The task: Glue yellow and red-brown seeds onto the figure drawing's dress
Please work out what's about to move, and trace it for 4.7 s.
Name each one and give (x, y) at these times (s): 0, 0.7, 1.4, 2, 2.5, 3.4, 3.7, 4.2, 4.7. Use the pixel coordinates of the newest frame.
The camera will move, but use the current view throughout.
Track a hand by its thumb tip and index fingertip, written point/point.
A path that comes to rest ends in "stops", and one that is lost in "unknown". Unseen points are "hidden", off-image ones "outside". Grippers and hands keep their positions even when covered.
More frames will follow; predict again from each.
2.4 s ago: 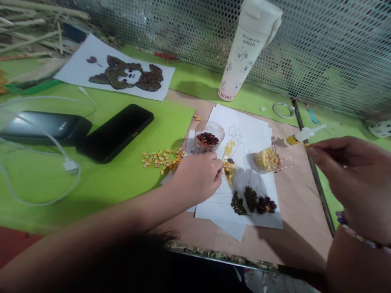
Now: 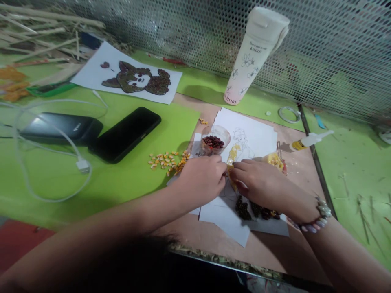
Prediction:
left hand: (223, 173)/(217, 178) (223, 173)/(218, 178) (223, 174)/(218, 178) (221, 173)/(216, 178) (222, 177)/(217, 180) (225, 177)/(225, 183) (226, 176)/(226, 184) (226, 177)/(225, 184) (228, 181)/(225, 183)
right hand: (237, 179)/(237, 184) (247, 178)/(245, 184) (311, 169)/(307, 171) (244, 179)/(241, 186) (295, 159)/(293, 163) (313, 150)/(307, 154) (312, 150)/(305, 153) (309, 150)/(301, 153) (297, 160)/(291, 160)

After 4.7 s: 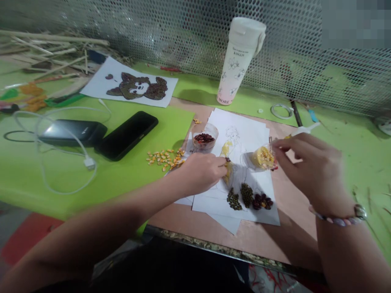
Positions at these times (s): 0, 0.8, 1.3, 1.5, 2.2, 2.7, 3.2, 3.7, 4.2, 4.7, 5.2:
right hand: (275, 149)/(271, 149) (237, 179)/(230, 178) (237, 179)/(228, 177) (237, 179)/(230, 179) (236, 178)/(232, 178) (238, 177)/(235, 181) (238, 178)/(236, 181) (237, 179)/(234, 183) (236, 178)/(235, 183) (237, 179)/(234, 183) (250, 169)/(246, 167)

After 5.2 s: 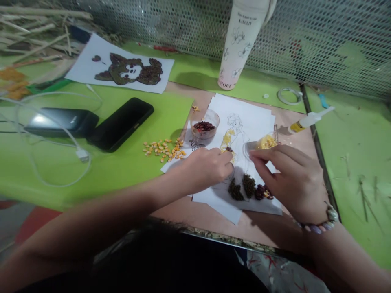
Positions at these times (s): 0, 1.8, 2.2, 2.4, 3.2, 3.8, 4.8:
left hand: (220, 164)/(218, 169) (170, 165)/(175, 169) (174, 164)/(179, 168) (181, 167)/(187, 170) (222, 159)/(226, 162) (222, 156)/(226, 157) (224, 167)/(227, 167)

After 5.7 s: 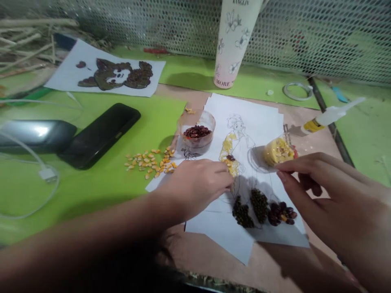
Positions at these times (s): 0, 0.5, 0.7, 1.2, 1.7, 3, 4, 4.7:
left hand: (226, 186)/(222, 187) (227, 186)/(223, 187) (226, 187)/(223, 188) (220, 185)/(221, 188) (223, 183)/(222, 184) (223, 185)/(221, 186) (167, 179)/(158, 191) (188, 195)/(189, 194)
right hand: (282, 173)/(277, 173) (276, 181)/(267, 170) (261, 183)/(257, 187) (252, 187)/(244, 189) (252, 184)/(246, 187) (250, 179)/(245, 181) (268, 203)/(272, 196) (241, 196)/(241, 197)

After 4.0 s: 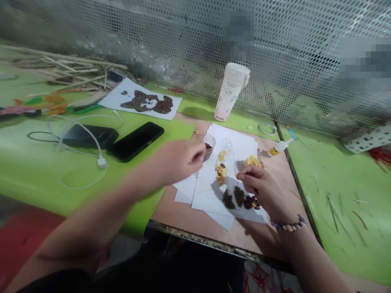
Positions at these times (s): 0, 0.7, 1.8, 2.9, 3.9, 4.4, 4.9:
small glue bottle with yellow label: (279, 147) (279, 147) (279, 147) (279, 147) (280, 147) (290, 153) (266, 168)
left hand: (197, 161)/(193, 165) (201, 175)/(200, 177) (227, 175)/(225, 179) (221, 181)/(218, 178) (215, 176)/(212, 175) (210, 174)/(210, 174) (209, 174)/(207, 174)
right hand: (237, 175)/(241, 177) (227, 182)/(227, 183) (228, 177)/(229, 178) (244, 165)/(244, 165) (277, 151)/(287, 150) (281, 153)/(285, 150) (255, 164)/(256, 161)

